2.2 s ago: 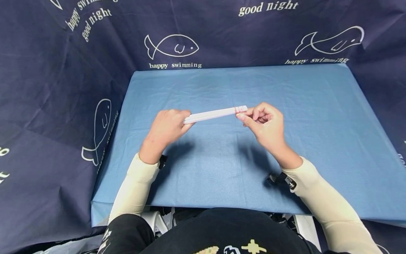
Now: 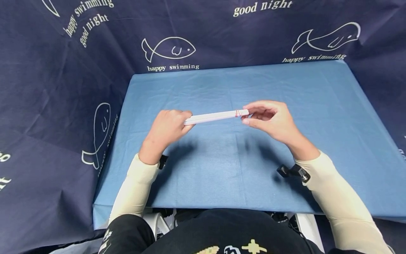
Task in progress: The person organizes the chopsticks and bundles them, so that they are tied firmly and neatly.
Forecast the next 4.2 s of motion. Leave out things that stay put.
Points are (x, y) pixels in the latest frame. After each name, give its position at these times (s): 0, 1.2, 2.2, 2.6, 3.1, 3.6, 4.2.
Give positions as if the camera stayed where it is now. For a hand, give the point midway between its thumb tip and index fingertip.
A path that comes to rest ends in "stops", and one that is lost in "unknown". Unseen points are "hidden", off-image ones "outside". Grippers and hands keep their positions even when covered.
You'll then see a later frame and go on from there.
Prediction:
bundle of white chopsticks: (206, 118) (210, 120) (216, 125) (215, 123) (211, 122) stops
red rubber band: (238, 113) (241, 120) (245, 126) (245, 123) (240, 121) stops
left hand: (190, 122) (194, 121) (203, 129) stops
right hand: (249, 116) (242, 118) (241, 127) (240, 125) (247, 123) stops

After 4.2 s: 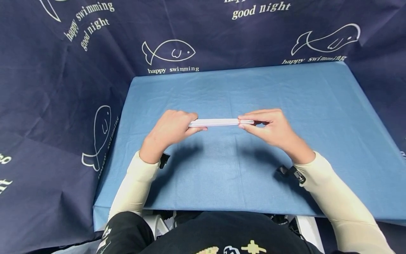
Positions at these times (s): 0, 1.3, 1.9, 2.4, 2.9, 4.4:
bundle of white chopsticks: (211, 123) (213, 123) (211, 124) (212, 128) (216, 130) (216, 126)
red rubber band: (239, 122) (239, 123) (239, 126) (240, 132) (245, 133) (240, 125)
right hand: (245, 124) (244, 124) (245, 127) (247, 133) (249, 131) (241, 128)

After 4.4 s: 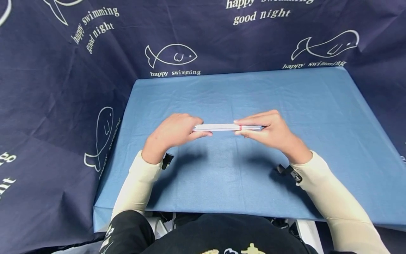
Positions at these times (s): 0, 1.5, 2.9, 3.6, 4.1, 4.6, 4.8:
red rubber band: (240, 128) (238, 128) (235, 126) (233, 130) (233, 126) stops
right hand: (241, 130) (242, 130) (242, 130) (233, 133) (242, 129) (236, 130) (236, 130)

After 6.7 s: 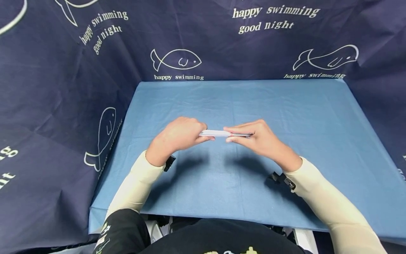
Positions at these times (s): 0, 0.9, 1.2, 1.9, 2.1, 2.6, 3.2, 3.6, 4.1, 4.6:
bundle of white chopsticks: (214, 133) (216, 130) (216, 133) (215, 129) (214, 129) (215, 131) (217, 128) (219, 127) stops
red rubber band: (232, 134) (236, 131) (236, 131) (236, 130) (234, 130) (236, 129) (238, 128) (240, 127) (246, 124) (247, 127)
left hand: (210, 139) (207, 129) (210, 131) (209, 133) (206, 132) (209, 136) (213, 132) (215, 132) (207, 113) (209, 108)
right hand: (231, 137) (240, 138) (228, 139) (234, 134) (239, 134) (232, 133) (236, 127) (244, 113) (252, 109) (245, 114)

